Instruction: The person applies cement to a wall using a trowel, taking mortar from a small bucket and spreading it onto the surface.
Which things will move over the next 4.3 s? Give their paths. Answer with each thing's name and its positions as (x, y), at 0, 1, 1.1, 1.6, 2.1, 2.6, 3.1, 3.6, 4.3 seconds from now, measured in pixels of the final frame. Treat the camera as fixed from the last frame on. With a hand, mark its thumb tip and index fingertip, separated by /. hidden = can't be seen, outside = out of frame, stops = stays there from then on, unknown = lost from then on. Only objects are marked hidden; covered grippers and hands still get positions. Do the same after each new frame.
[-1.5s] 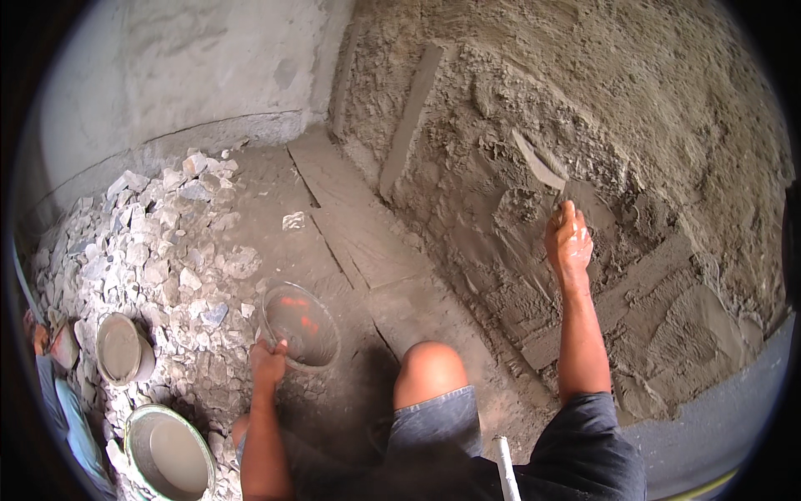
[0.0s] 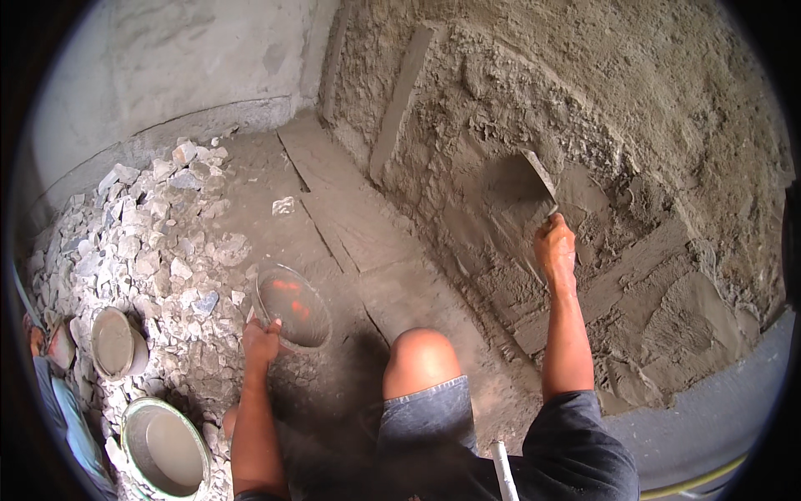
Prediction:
pointed trowel with wooden handle: (546, 192) (615, 147) (633, 148) (464, 327) (463, 321) (440, 306) (511, 261) (529, 296) (512, 302)
small cement-stained orange bucket: (294, 308) (302, 308) (298, 308) (291, 326) (257, 305) (164, 280) stops
small grey mortar bucket: (118, 344) (118, 344) (118, 344) (118, 344) (118, 344) (118, 344) (121, 333) (134, 339) (291, 372)
left hand: (277, 324)/(261, 321) (288, 323)/(263, 321) (278, 324)/(257, 320) (260, 341)/(256, 348) (233, 331)/(231, 339) (180, 352)/(183, 356) (105, 325)/(102, 334) (127, 308)/(126, 326) (241, 339)/(244, 358)
right hand: (549, 226)/(552, 221) (600, 178)/(599, 183) (605, 183)/(604, 186) (471, 356)/(473, 350) (469, 356)/(471, 348) (472, 344)/(475, 329) (503, 301)/(510, 283) (521, 343)/(528, 341) (514, 341)/(517, 341)

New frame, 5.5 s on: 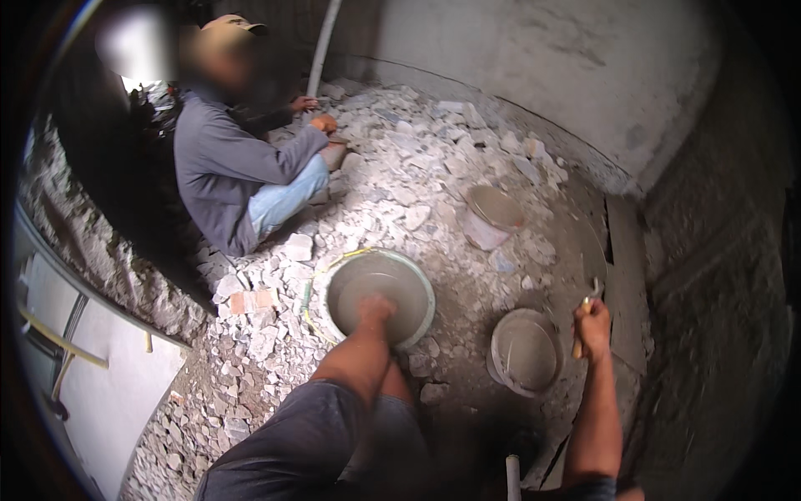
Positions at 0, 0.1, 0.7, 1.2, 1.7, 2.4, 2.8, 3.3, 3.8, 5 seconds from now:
pointed trowel with wooden handle: (593, 283) (589, 305) (561, 311) (591, 316) (549, 361) (572, 343) (561, 341) (543, 316) (555, 333) (550, 339)
left hand: (396, 302)/(387, 299) (398, 306)/(392, 303) (549, 329)/(549, 333) (521, 327)/(513, 308) (503, 332)/(492, 344) (478, 300)/(467, 307) (388, 287)/(387, 295) (530, 312)/(527, 310) (401, 284)/(402, 289) (502, 348)/(489, 360)
right hand: (583, 310)/(585, 310) (560, 323)/(564, 325) (543, 330)/(535, 324) (612, 347)/(619, 338) (581, 373)/(580, 374) (598, 358)/(602, 362) (563, 357)/(566, 366) (555, 340)/(556, 335) (560, 357)/(564, 358) (566, 354)/(565, 357)

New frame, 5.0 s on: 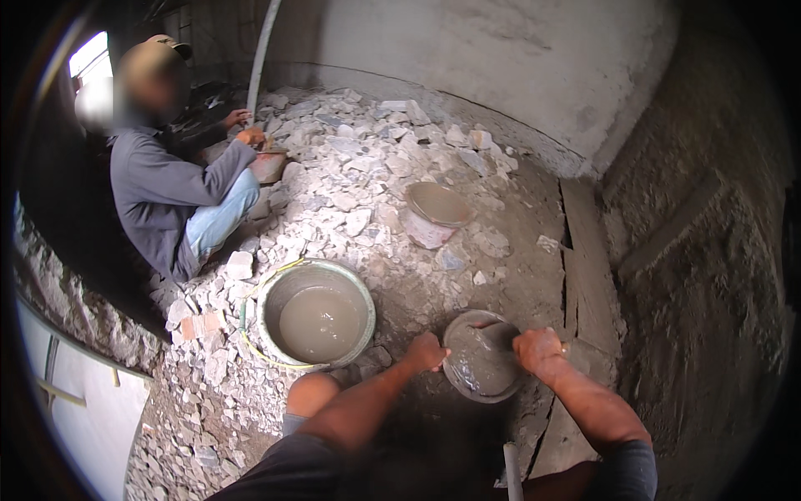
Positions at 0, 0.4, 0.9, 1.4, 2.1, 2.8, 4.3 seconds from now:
pointed trowel with wooden handle: (501, 336) (496, 335) (486, 338) (499, 354) stops
left hand: (450, 352)/(437, 365) (449, 351)/(438, 354) (449, 336)/(451, 319) (499, 362)/(505, 353) (306, 355)/(308, 338) (363, 466)/(366, 470) (525, 454)/(526, 448)
right hand: (518, 350)/(518, 353) (503, 358)/(502, 358) (505, 352)/(505, 341) (600, 343)/(602, 321) (564, 445)/(572, 427) (532, 448)/(535, 434) (525, 479)/(524, 473)

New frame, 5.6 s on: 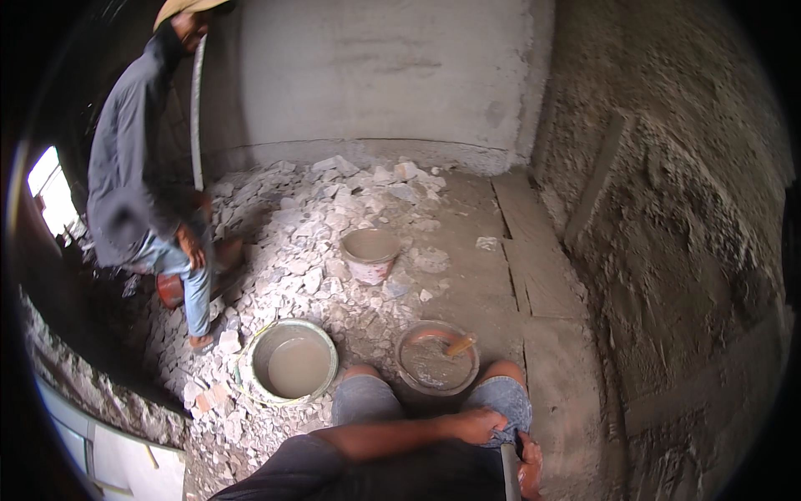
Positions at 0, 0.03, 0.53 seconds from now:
right hand: (500, 460)/(519, 431) (505, 459)/(524, 431) (522, 457)/(525, 444)

